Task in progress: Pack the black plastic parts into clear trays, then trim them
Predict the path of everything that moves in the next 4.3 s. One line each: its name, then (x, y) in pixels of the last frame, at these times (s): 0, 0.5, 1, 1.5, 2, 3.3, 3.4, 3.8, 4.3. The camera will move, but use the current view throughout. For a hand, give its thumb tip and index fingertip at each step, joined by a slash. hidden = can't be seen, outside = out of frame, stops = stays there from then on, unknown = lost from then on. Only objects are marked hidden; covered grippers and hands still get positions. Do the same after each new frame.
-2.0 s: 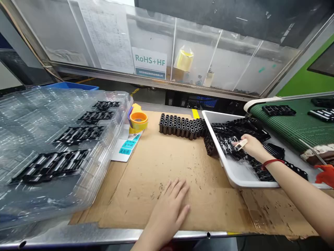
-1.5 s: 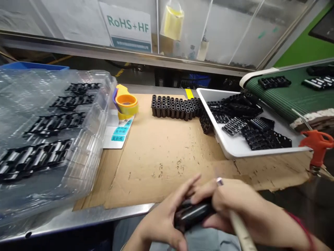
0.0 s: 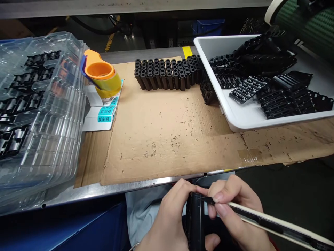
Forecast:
cream-handled utility knife: (266, 222) (266, 208) (264, 216) (268, 208) (248, 211) (253, 214) (253, 213) (266, 212) (271, 206)
black slotted plastic cell holder: (195, 222) (196, 220) (195, 217) (173, 196) (180, 196) (182, 199) (182, 199) (184, 200) (186, 195)
left hand: (216, 241)/(210, 199) (216, 236)/(209, 199) (218, 240)/(210, 198) (150, 194)/(171, 165) (163, 188)/(188, 168) (164, 187)/(193, 168) (163, 188)/(192, 169) (162, 190)/(189, 177) (194, 203)/(178, 163)
right hand: (213, 201)/(220, 207) (216, 198)/(221, 203) (214, 202)/(219, 206) (229, 183)/(234, 189) (208, 186)/(214, 189) (209, 192)/(216, 199) (208, 192)/(216, 197) (227, 198)/(229, 203) (244, 186)/(232, 184)

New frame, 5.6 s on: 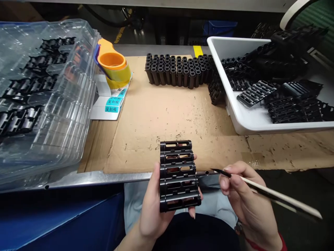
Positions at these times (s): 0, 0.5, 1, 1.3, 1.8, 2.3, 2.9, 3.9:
cream-handled utility knife: (266, 193) (234, 181) (233, 181) (236, 181) (240, 181) (258, 211) (228, 223) (234, 222)
black slotted plastic cell holder: (179, 175) (191, 187) (193, 189) (193, 189) (195, 190) (181, 177) (178, 180) (178, 179)
left hand: (163, 158)/(196, 155) (177, 164)/(215, 170) (177, 166)/(220, 182) (180, 166)/(222, 187) (183, 165)/(227, 189) (164, 165)/(194, 161) (162, 174)/(197, 169) (162, 171)/(192, 171)
right hand: (230, 175)/(227, 175) (214, 176)/(217, 191) (214, 174)/(217, 195) (214, 176)/(217, 197) (216, 176)/(218, 199) (229, 194)/(220, 195) (209, 211)/(204, 204) (213, 204)/(205, 201)

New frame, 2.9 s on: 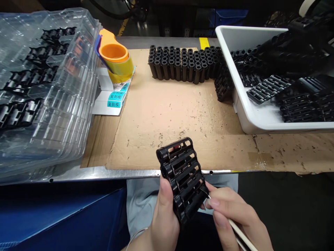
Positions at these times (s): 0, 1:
cream-handled utility knife: (235, 229) (243, 229)
right hand: (213, 213)/(209, 207) (220, 208)/(211, 204)

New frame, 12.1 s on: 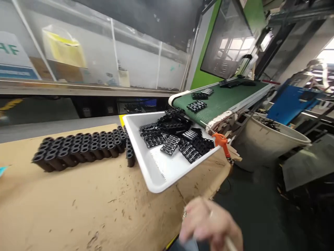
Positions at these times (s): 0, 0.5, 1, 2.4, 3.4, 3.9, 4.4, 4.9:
cream-handled utility knife: (229, 242) (194, 151) outside outside outside outside outside outside
black slotted plastic cell holder: (190, 151) (192, 150) outside outside hidden outside outside outside
right hand: (207, 224)/(188, 227) (180, 143)/(188, 144) unknown

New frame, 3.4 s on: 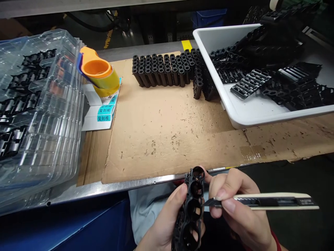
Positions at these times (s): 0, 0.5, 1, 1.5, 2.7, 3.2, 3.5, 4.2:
cream-handled utility knife: (262, 202) (271, 213) (272, 213) (260, 189) (242, 239) (235, 187) (276, 187) (302, 189)
black slotted plastic cell holder: (190, 211) (190, 212) (189, 213) (195, 212) (181, 216) (176, 199) (168, 156) (206, 158)
left hand: (186, 183)/(201, 191) (179, 186)/(201, 187) (179, 185)/(201, 186) (207, 190)/(215, 179) (200, 215)/(196, 177) (193, 187)/(183, 164) (182, 161)/(172, 142) (215, 163)/(202, 145)
right hand: (223, 199)/(222, 204) (230, 198)/(229, 207) (228, 198)/(227, 208) (223, 195)/(224, 201) (209, 218)/(216, 235) (209, 186)/(211, 196) (234, 170)/(230, 174) (297, 189)/(270, 179)

